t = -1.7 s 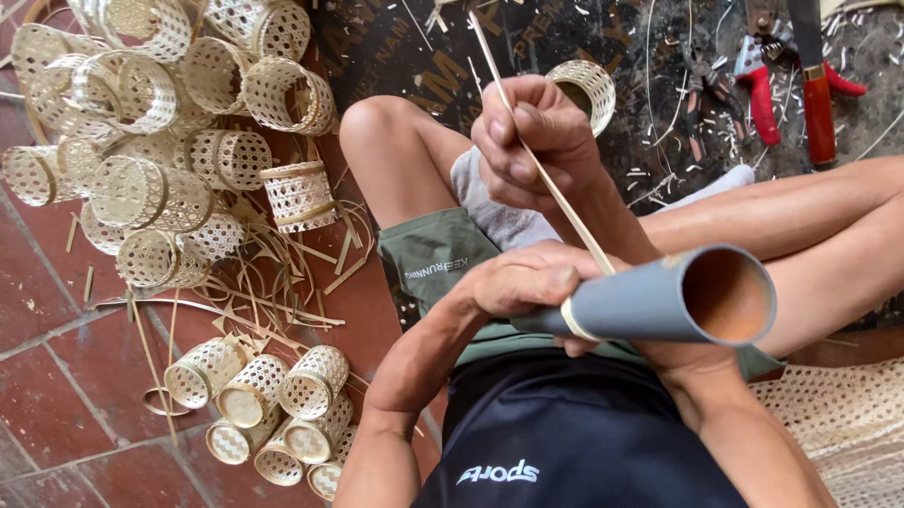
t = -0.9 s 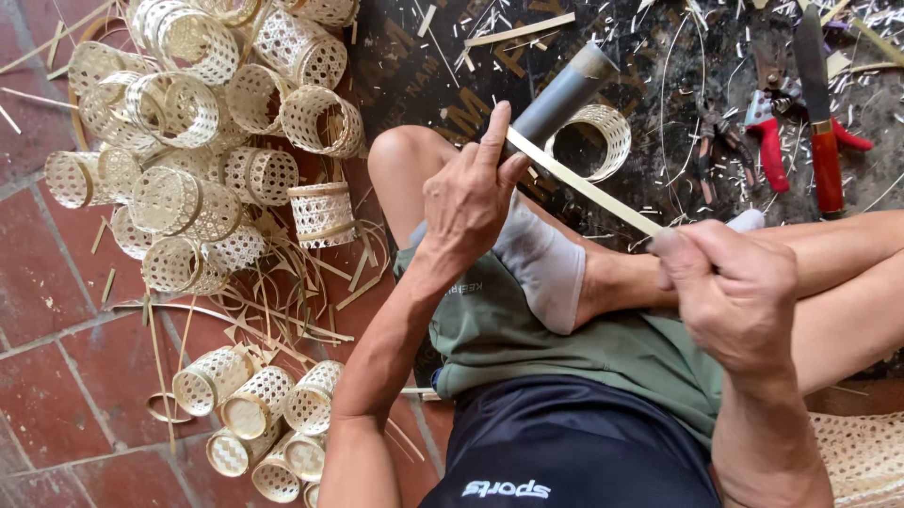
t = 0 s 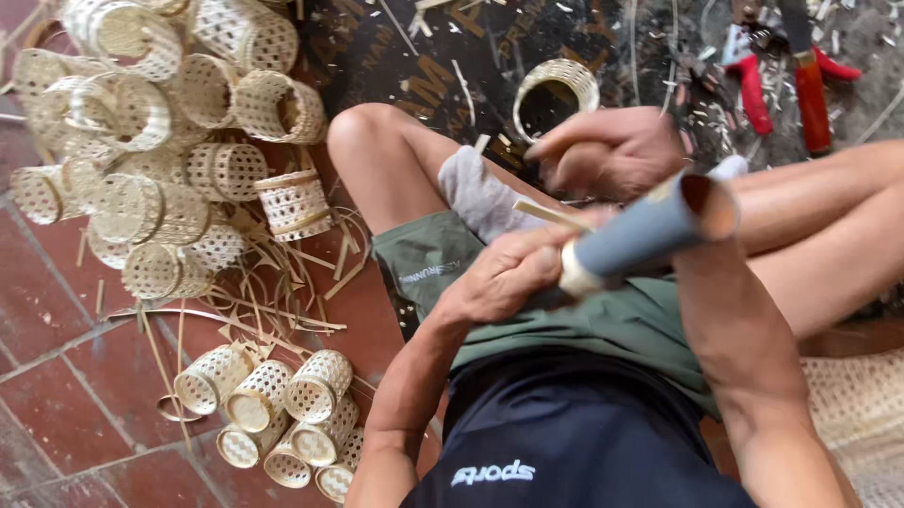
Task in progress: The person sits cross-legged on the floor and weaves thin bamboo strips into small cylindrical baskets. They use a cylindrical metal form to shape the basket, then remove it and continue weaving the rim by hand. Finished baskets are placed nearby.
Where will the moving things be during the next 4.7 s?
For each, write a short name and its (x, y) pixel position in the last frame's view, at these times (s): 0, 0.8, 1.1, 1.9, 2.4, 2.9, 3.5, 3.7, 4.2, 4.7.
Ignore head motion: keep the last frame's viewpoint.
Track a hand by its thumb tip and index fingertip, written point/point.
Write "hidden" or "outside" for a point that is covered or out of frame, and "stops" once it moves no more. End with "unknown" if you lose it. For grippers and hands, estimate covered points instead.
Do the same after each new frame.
gray cylindrical pipe form: (621, 243) (588, 241) (601, 291) (507, 83) (456, 73) stops
thin bamboo strip: (568, 254) (564, 255) (573, 307) (583, 80) (587, 127) (548, 121) (454, 163) (459, 163) (457, 149) (439, 153)
dark-handled cutting pliers: (699, 96) (699, 96) (699, 96) (699, 96) (699, 96) (699, 96) (699, 96) (699, 96) (663, 130) (552, 176)
left hand: (563, 266)/(597, 240) (543, 243)/(570, 281) (579, 280)/(592, 331) (482, 130)/(469, 76) outside (353, 135)/(376, 126) (489, 181)/(493, 164) (494, 176)/(498, 159) (506, 156)/(510, 139) (499, 160)/(500, 147)
right hand: (566, 159)/(556, 158) (581, 257)/(588, 172) (575, 294)/(570, 266) (591, 86)/(584, 74) (604, 141)/(595, 130) (652, 117)/(641, 117) (669, 130)/(696, 99) (653, 133)/(697, 98) (669, 168)/(664, 152) (577, 201)/(578, 184)

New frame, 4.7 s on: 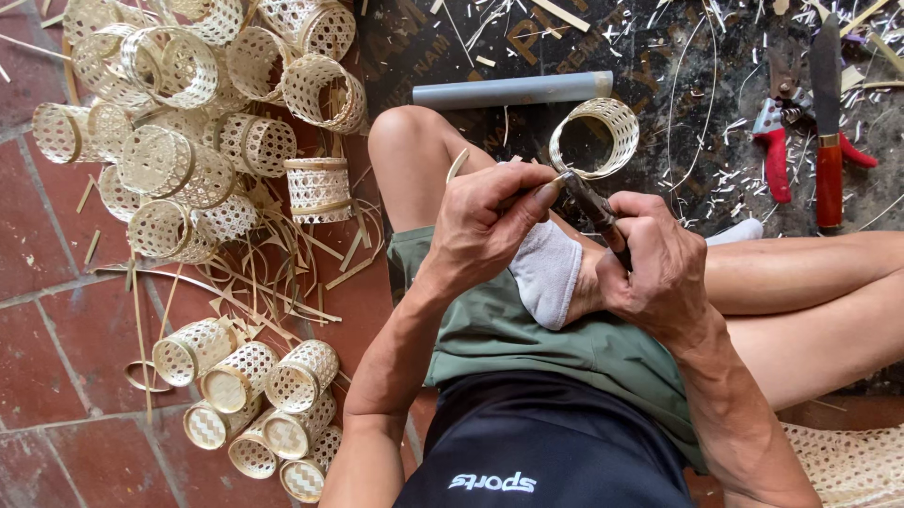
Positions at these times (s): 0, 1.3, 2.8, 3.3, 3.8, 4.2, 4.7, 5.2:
thin bamboo strip: (494, 172) (491, 243) (492, 181) (504, 182) (533, 207) (574, 246) (634, 264) (736, 249)
dark-handled cutting pliers: (596, 214) (649, 272) (595, 269) (567, 267) (704, 140) stops
left hand: (552, 190)/(554, 177) (400, 127)/(436, 106) (556, 254)/(549, 242) (532, 248)/(529, 241) (353, 271)/(377, 258) (421, 239)/(439, 240) (480, 235)/(495, 247) (571, 188)/(575, 184)
right hand: (613, 242)/(620, 226) (649, 264)/(664, 264) (609, 308)/(610, 296) (595, 311)/(595, 296) (684, 175)/(719, 161) (768, 258)/(731, 233) (803, 287)/(763, 274) (897, 354)/(878, 319)

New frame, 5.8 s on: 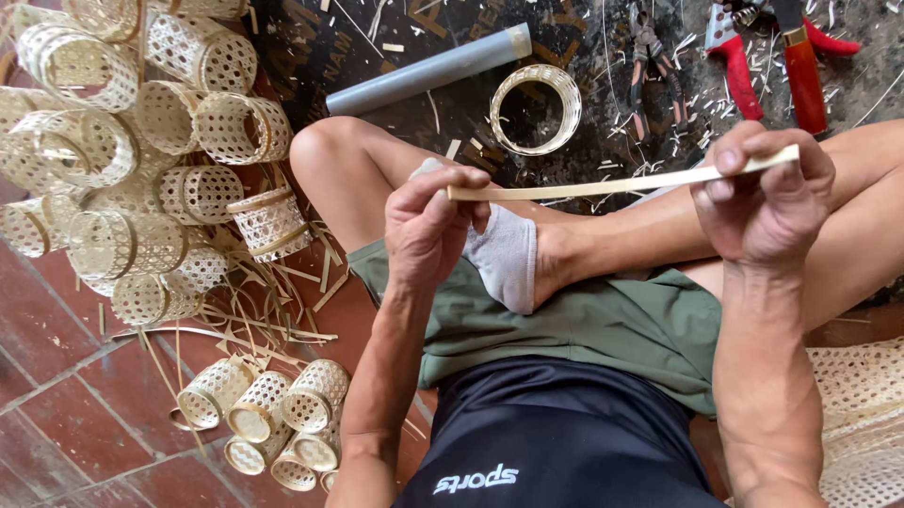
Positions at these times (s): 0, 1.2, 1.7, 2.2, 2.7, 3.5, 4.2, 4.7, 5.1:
thin bamboo strip: (621, 185) (534, 68) (540, 67) (544, 69) (539, 68) (530, 82) (480, 195) (467, 190) (473, 213)
open woven bamboo sleeve: (535, 110) (535, 103) (540, 103) (543, 105) (540, 103) (536, 118) (502, 236) (475, 234) (478, 246)
left hand: (441, 200)/(458, 177) (538, 170)/(540, 148) (539, 183)/(544, 158) (537, 175)/(536, 161) (539, 150)/(539, 140) (531, 169)/(535, 159) (488, 299)/(501, 279) (473, 293)/(486, 272) (471, 304)/(486, 280)
right hand: (789, 171)/(752, 159) (583, 162)/(568, 146) (566, 146)/(562, 120) (566, 145)/(573, 142) (565, 146)/(572, 136) (572, 116)/(578, 114) (530, 204)/(528, 190) (510, 297)/(504, 253) (531, 289)/(518, 280)

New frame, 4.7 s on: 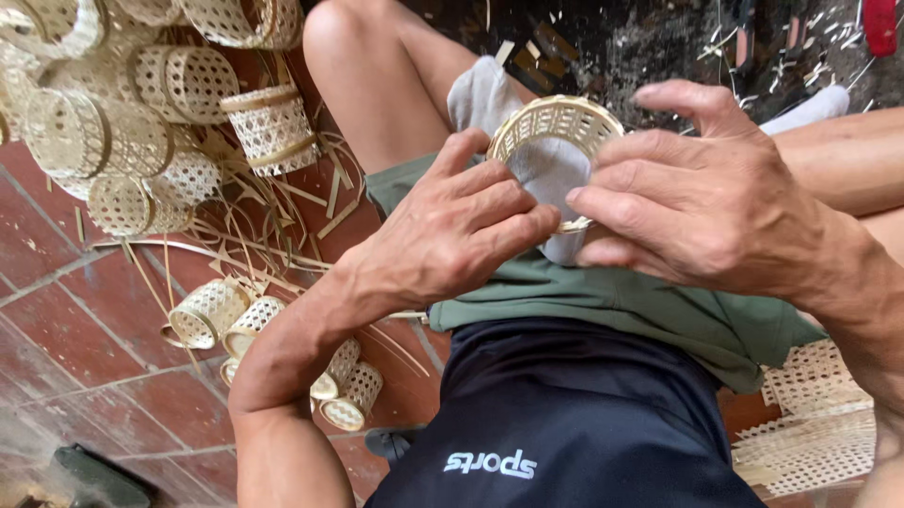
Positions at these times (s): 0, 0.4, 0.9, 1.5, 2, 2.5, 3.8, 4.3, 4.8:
thin bamboo strip: (544, 103) (539, 136) (548, 148) (553, 135) (700, 50) outside outside outside outside
open woven bamboo sleeve: (557, 162) (556, 192) (559, 201) (561, 193) (564, 175) (569, 141) outside outside outside
left hand: (529, 237)/(553, 213) (523, 250)/(549, 223) (533, 251)/(538, 230) (545, 243)/(558, 214) (564, 232)/(565, 189) (562, 204)/(511, 57) (672, 48)/outside (649, 47)/outside (655, 12)/outside
right hand: (579, 247)/(583, 191) (597, 239)/(585, 227) (596, 241)/(598, 224) (593, 224)/(601, 213) (596, 210)/(605, 187) (600, 164)/(616, 128) (690, 3)/outside outside outside

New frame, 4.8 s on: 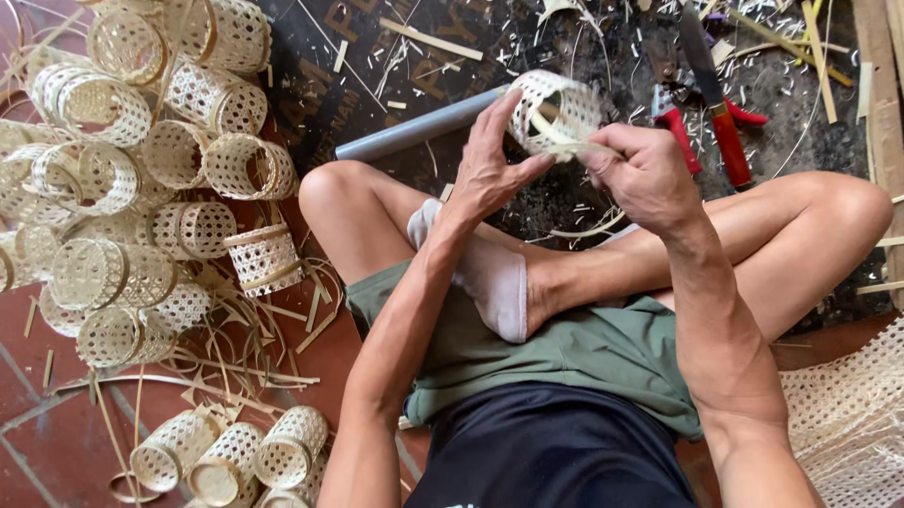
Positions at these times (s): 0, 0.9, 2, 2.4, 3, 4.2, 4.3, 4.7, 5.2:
thin bamboo strip: (572, 145) (651, 97) (575, 165) (566, 153) (531, 178) (472, 257) (477, 254) (496, 279) (493, 296)
open woven bamboo sleeve: (554, 114) (540, 172) stops
left hand: (541, 163)/(514, 98) (525, 136)/(523, 117) (477, 158)/(490, 147) (474, 154)/(487, 149) (437, 159)/(441, 145) (393, 216)/(411, 190) (397, 223)/(410, 199) (468, 301)/(472, 286) (480, 307)/(484, 293)
right hand: (581, 149)/(576, 155) outside (692, 111)/(672, 121) (682, 123)/(670, 125) (580, 100)/(568, 93) (630, 205)/(613, 196) (609, 202)/(596, 192) (530, 279)/(522, 268) (513, 293)/(489, 260)

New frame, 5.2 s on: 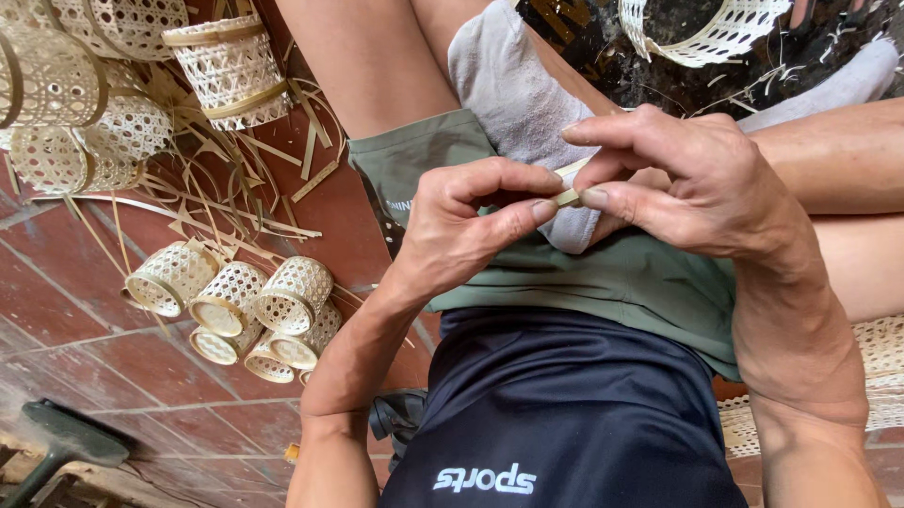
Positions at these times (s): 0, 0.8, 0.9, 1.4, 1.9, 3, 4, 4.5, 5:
thin bamboo strip: (568, 195) (571, 155) (570, 165) (583, 65) (456, 62) hidden (677, 69) (710, 31) (697, 49)
woven basket with rim bands: (229, 72) (229, 72) (229, 72) (229, 72) (229, 72) (219, 106) (260, 119) stops
left hand: (545, 208)/(554, 186) (540, 165)/(552, 147) (504, 120)/(520, 96) (451, 54)/(457, 48) (383, 79)/(384, 78) (209, 68)/(219, 49) (574, 42)/outside (665, 12)/outside (662, 20)/outside
right hand: (599, 193)/(576, 134) (617, 156)/(603, 137) (651, 97)/(645, 104) (681, 17)/(676, 1) (515, 130)/(484, 100) (291, 126)/(271, 121) (814, 54)/(835, 15) (763, 29)/(790, 15) (724, 74)/outside

